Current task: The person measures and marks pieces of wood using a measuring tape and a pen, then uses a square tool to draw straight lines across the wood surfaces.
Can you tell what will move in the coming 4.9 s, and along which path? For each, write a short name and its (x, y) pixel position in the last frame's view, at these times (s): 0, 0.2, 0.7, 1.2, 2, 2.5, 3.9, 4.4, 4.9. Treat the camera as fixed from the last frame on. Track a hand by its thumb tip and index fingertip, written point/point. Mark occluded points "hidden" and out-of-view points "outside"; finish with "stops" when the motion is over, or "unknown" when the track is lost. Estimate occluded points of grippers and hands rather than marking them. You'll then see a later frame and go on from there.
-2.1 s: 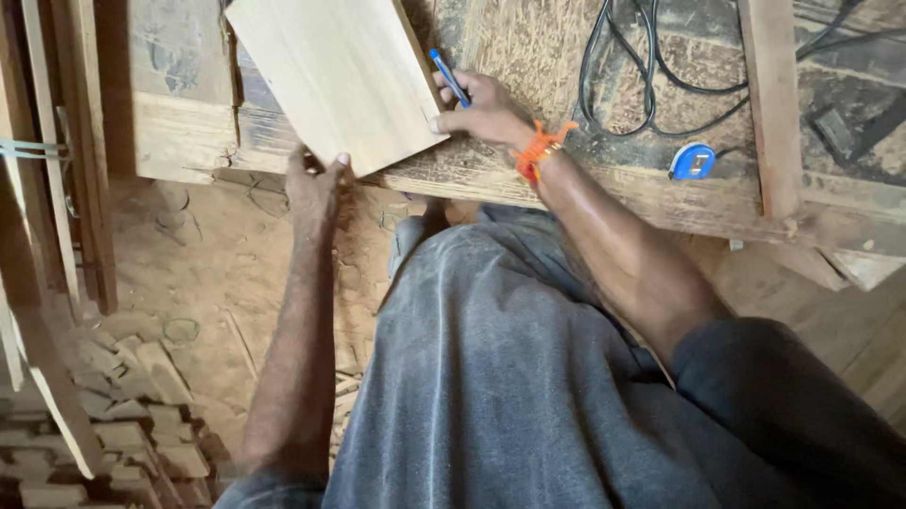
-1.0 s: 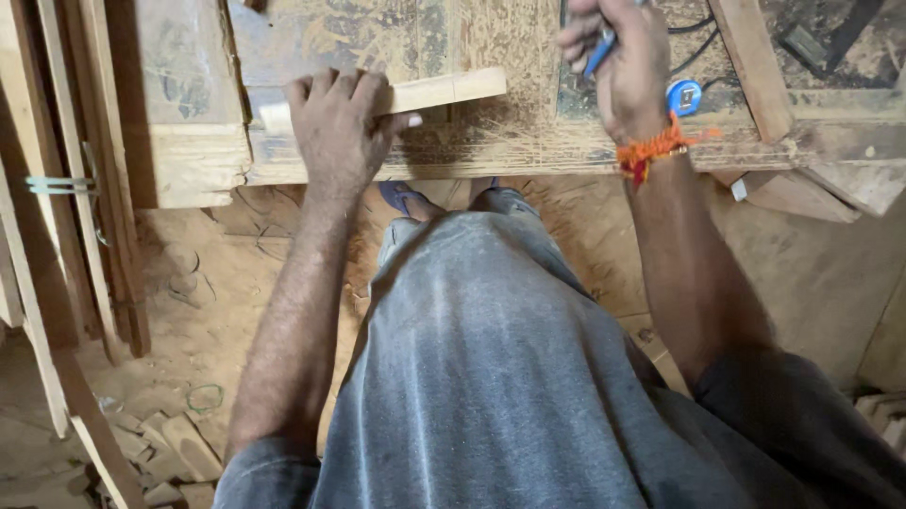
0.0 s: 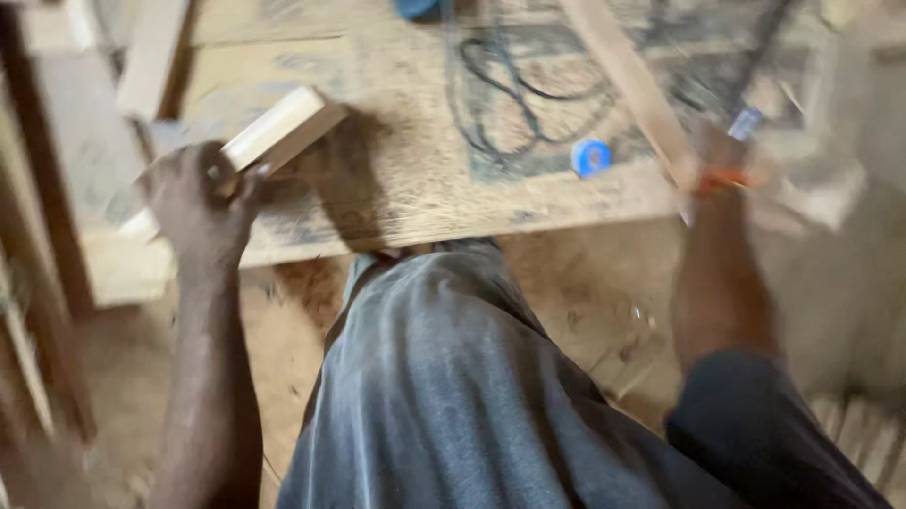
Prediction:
square pale wooden board: (248, 156) (219, 160) (204, 166) (219, 175) (138, 208) (130, 206) (136, 215) stops
blue and white pen: (742, 127) (741, 102) (724, 137) (588, 153) (313, 187) (308, 189) hidden hidden hidden
dark metal try square: (743, 78) (735, 75) (711, 108) (630, 146) (243, 176) (235, 178) (232, 184) (219, 188) (217, 188)
left hand: (265, 178)/(224, 156) (241, 177)/(200, 154) (227, 178)/(191, 151) (249, 189)/(202, 139) (256, 205)/(226, 164) (254, 204)/(219, 166) (251, 208)/(220, 170) (246, 207)/(214, 170) (253, 204)/(219, 166)
right hand: (709, 118)/(726, 122) (697, 101)/(723, 104) (701, 102)/(703, 120) (644, 150)/(650, 150) (287, 136)/(294, 141) (280, 138)/(288, 141) unknown

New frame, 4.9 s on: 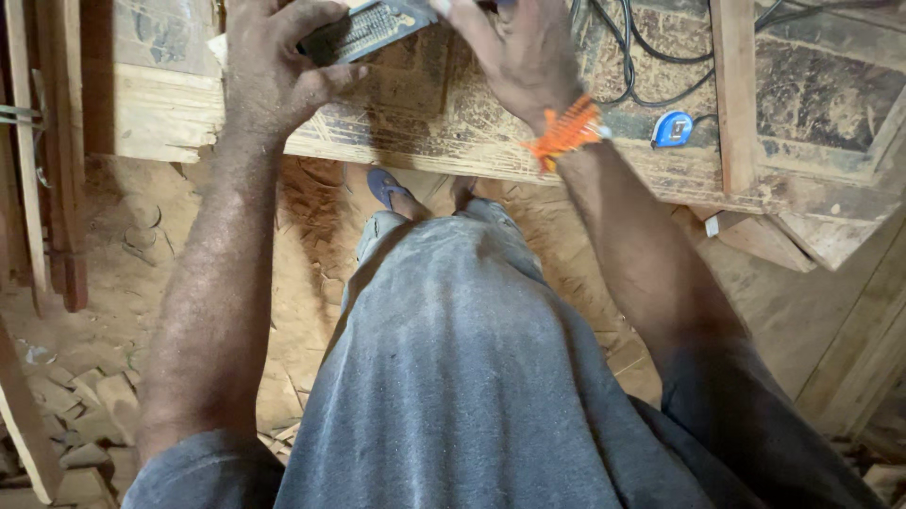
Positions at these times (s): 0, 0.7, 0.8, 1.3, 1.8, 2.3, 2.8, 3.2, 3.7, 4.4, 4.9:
square pale wooden board: (218, 48) (359, 28) (359, 16) (355, 15) (314, 20) (335, 81) (359, 103) (365, 104) (365, 91) (365, 83) (343, 145)
blue and white pen: hidden (620, 64) (728, 122) (873, 240) (863, 124) (804, 23) (839, 20) (875, 45) (901, 82) (861, 47) (823, 14)
dark metal try square: (368, 28) (618, 60) (806, 106) outside outside stops
short narrow wooden strip: (733, 88) (733, 88) (733, 88) (733, 88) (733, 88) (764, 8) outside (828, 22) (825, 22) outside outside
left hand: (357, 80)/(333, 18) (376, 88)/outside (370, 67)/outside (343, 39)/(306, 8) (321, 65)/(286, 32) (291, 74)/(251, 87) (288, 90)/(286, 99) (306, 98)/(300, 114) (312, 85)/(303, 103) (303, 87)/(272, 67) (387, 33)/(326, 4)
right hand: (460, 2)/outside (588, 82)/(595, 61) (693, 117)/(701, 108) (877, 205)/(875, 209) (827, 129)/(856, 113) (744, 65)/(826, 9) (775, 59)/(820, 25) (805, 84)/(849, 71) (833, 121)/(855, 74) outside/(801, 85) (816, 90)/(747, 66)

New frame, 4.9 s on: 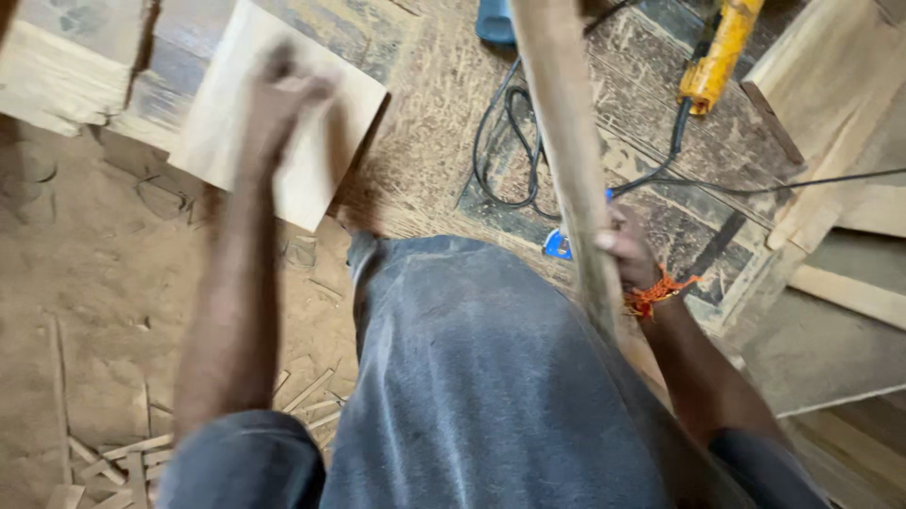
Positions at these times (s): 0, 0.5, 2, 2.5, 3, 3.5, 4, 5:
blue and white pen: (609, 197) (581, 145) (381, 116) (381, 106) (428, 70) (446, 99) (405, 110) (416, 112)
short narrow wooden strip: (569, 156) (351, 133) (405, 185) (420, 185) (405, 149) (397, 140) (396, 148) (403, 149)
left hand: (333, 80)/(287, 34) (361, 110)/(346, 37) (332, 176)/(407, 102) (352, 163)/(405, 99) (346, 121)/(395, 82) (398, 92)/(366, 55) (387, 90)/(360, 49) (392, 98)/(362, 54)
right hand: (598, 238)/(570, 212) (559, 128)/(540, 129) (284, 101)/(292, 69) (295, 89)/(296, 62) (358, 53)/(373, 21) (379, 70)/(388, 48) (344, 82)/(341, 54) (353, 84)/(352, 68)

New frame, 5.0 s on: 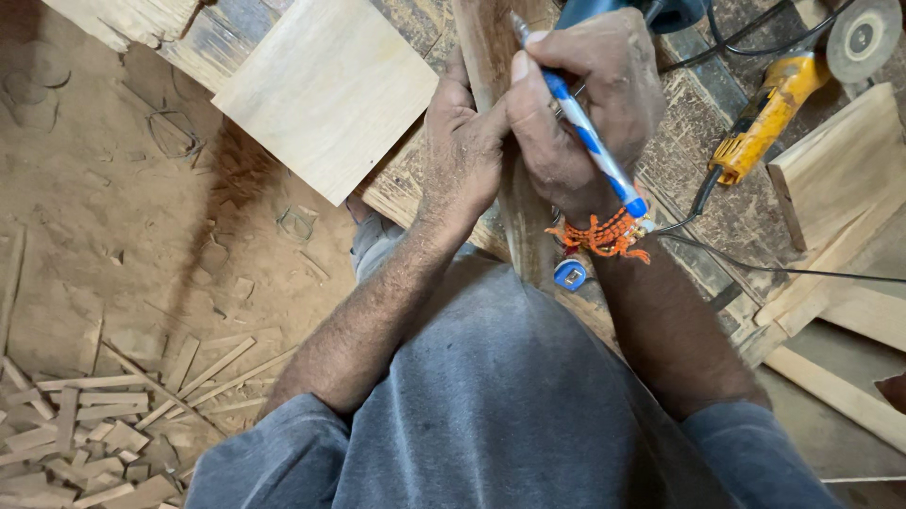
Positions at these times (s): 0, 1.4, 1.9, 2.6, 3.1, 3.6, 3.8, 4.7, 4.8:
square pale wooden board: (326, 93) (326, 93) (302, 24) (355, 25) (464, 97) (464, 97) (464, 97) (315, 21) (315, 20)
blue and white pen: (578, 116) (477, 33) outside (457, 47) (649, 299) (673, 343) (709, 346) outside outside
short narrow wooden strip: (510, 141) (398, 186) (381, 199) (400, 187) (554, 210) (641, 313) (674, 317) (706, 293) (706, 293)
left hand: (519, 88)/(500, 34) (317, 100)/(309, 99) (308, 115)/(306, 125) (342, 99)/(333, 101) (600, 162)/(583, 137) (359, 138)/(338, 125) (306, 149)/(263, 135) (311, 151)/(279, 147) (313, 153)/(281, 153)
right hand: (522, 67)/(537, 52) (439, 35)/(442, 20) (361, 6)/outside (437, 70)/(430, 69) (577, 291)/(622, 263) (662, 324)/(688, 326) (713, 300)/(726, 294) (357, 11)/(358, 3) (352, 11)/(353, 4)

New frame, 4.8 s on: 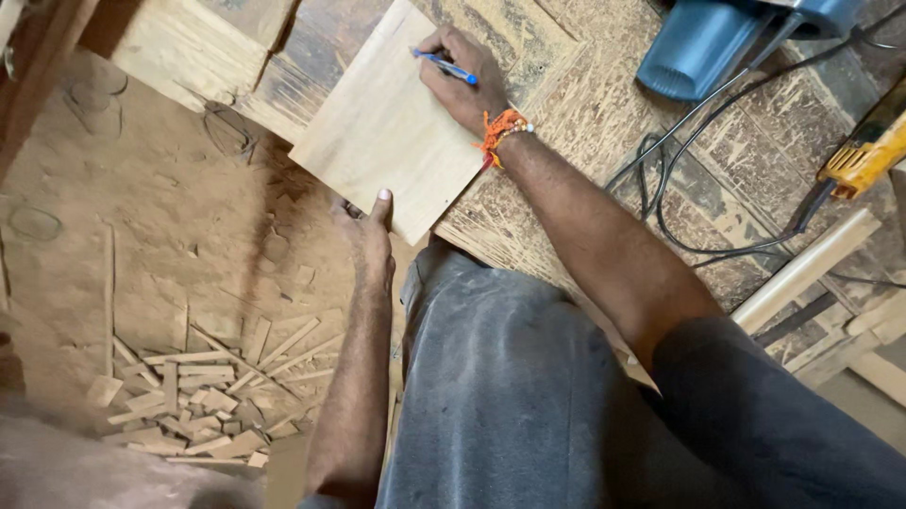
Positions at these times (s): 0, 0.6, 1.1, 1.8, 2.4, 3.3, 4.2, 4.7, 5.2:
square pale wooden board: (396, 124) (507, 177) (552, 204) (529, 216) (540, 252) (392, 200) (392, 186) (366, 207) (386, 178)
blue and white pen: (444, 66) (783, 250) (810, 310) (827, 301) (764, 278) stops
left hand: (384, 193)/(352, 193) (364, 169)/(349, 167) (358, 146)/(366, 142) (357, 153)/(359, 140) (377, 174)/(362, 155) (433, 246)/(438, 237) (439, 234)/(426, 224) (405, 257)/(394, 245) (427, 232)/(413, 247)
right hand: (425, 63)/(426, 52) (757, 241)/(727, 250) (801, 306)/(796, 304) (798, 306)/(808, 308) (580, 206)/(609, 171) (443, 119)/(453, 91) (465, 121)/(460, 92) outside unknown

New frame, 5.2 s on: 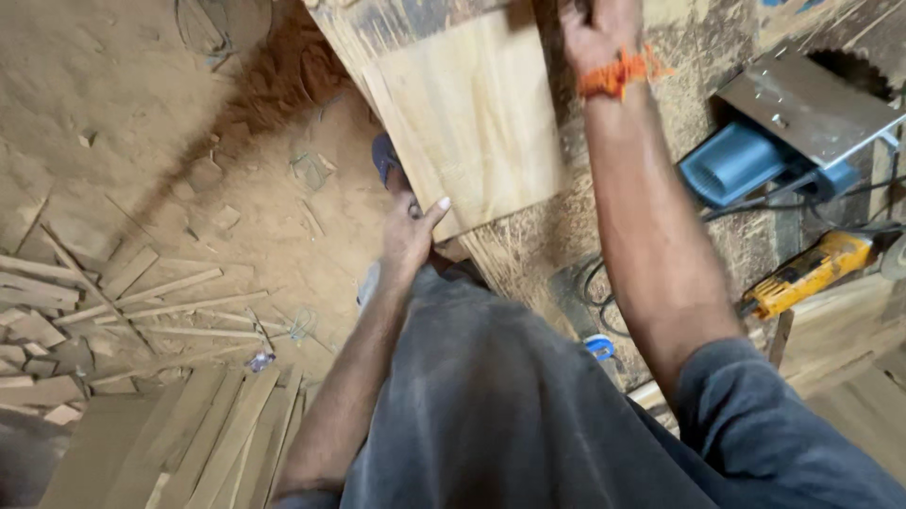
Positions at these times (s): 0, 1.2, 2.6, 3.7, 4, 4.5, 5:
square pale wooden board: (467, 120) (489, 70) (363, 22) (359, 49) (355, 46) (359, 51) (363, 57)
long wooden plank: hidden (615, 105) (503, 218) outside outside outside outside
left hand: (446, 201)/(423, 211) (468, 129)/(470, 105) (295, 50)/outside (467, 52)/(498, 15) (470, 48)/(494, 17) (469, 38)/outside (465, 35)/outside

